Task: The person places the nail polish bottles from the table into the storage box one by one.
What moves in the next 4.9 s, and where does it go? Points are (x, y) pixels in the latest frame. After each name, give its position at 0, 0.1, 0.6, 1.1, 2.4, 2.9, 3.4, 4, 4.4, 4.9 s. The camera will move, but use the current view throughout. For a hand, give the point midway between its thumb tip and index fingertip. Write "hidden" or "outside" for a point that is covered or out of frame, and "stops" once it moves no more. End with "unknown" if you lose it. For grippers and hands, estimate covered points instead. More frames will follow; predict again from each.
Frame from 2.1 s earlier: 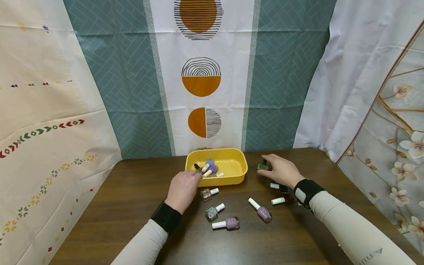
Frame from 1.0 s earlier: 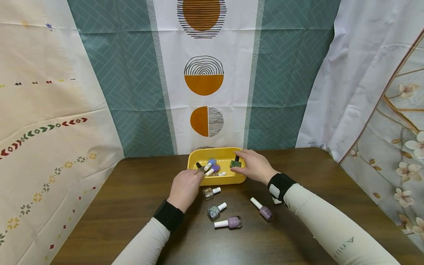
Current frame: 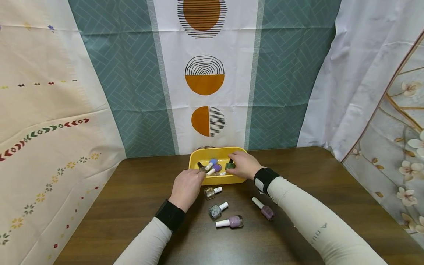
right hand: (226, 164) (226, 165) (226, 166) (225, 166) (230, 165) (244, 168) (261, 170) (277, 176) (280, 181) (282, 185)

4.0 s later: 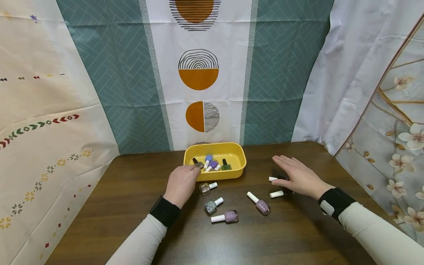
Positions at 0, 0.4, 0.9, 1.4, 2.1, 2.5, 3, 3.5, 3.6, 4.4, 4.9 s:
dark navy nail polish bottle with white cap: (274, 179) (274, 179) (278, 179) (278, 179) (278, 179) (277, 178) (270, 172) (258, 165) (255, 164) (237, 158) (232, 158)
right hand: (272, 171) (275, 176) (276, 179) (277, 182) (277, 183) (276, 182) (269, 176) (258, 170) (255, 168) (236, 161) (231, 163)

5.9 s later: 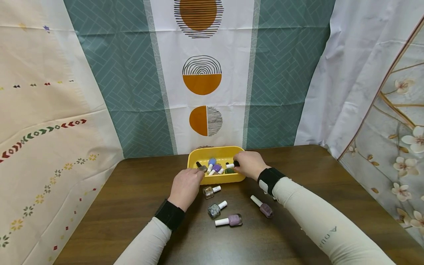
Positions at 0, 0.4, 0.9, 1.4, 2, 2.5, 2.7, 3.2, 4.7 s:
right hand: (234, 168) (235, 169) (237, 169) (235, 169) (232, 165) (228, 158) (231, 159) unknown

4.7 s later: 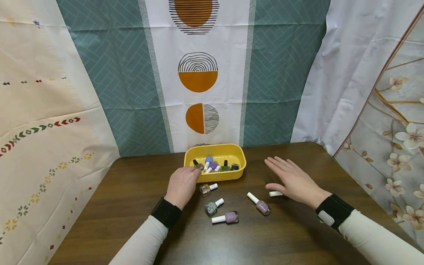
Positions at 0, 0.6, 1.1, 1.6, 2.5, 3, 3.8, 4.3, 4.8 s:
right hand: (265, 174) (275, 183) (279, 188) (280, 191) (281, 193) (281, 193) (282, 195) (282, 194) (279, 189)

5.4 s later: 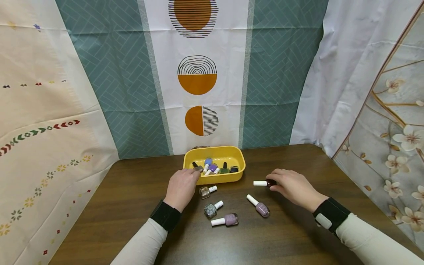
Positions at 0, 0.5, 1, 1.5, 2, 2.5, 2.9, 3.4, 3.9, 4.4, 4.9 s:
dark burgundy nail polish bottle with white cap: (266, 183) (251, 175) (237, 168) (229, 164) (222, 162) (220, 163) (220, 164) (219, 165) (219, 165) (219, 164) (227, 165)
right hand: (267, 185) (252, 177) (239, 169) (230, 168) (224, 167) (223, 167) (222, 168) (222, 169) (223, 170) (219, 166) (218, 160)

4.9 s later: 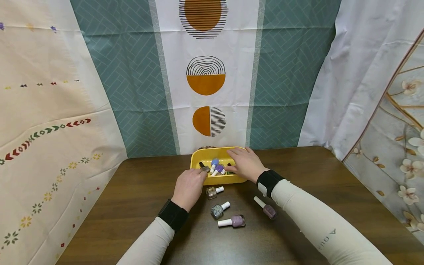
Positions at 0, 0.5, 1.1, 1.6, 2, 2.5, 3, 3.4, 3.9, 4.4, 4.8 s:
right hand: (225, 161) (232, 164) (242, 173) (249, 184) (252, 193) (255, 202) (257, 208) (260, 209) (263, 210) (265, 211) (266, 212)

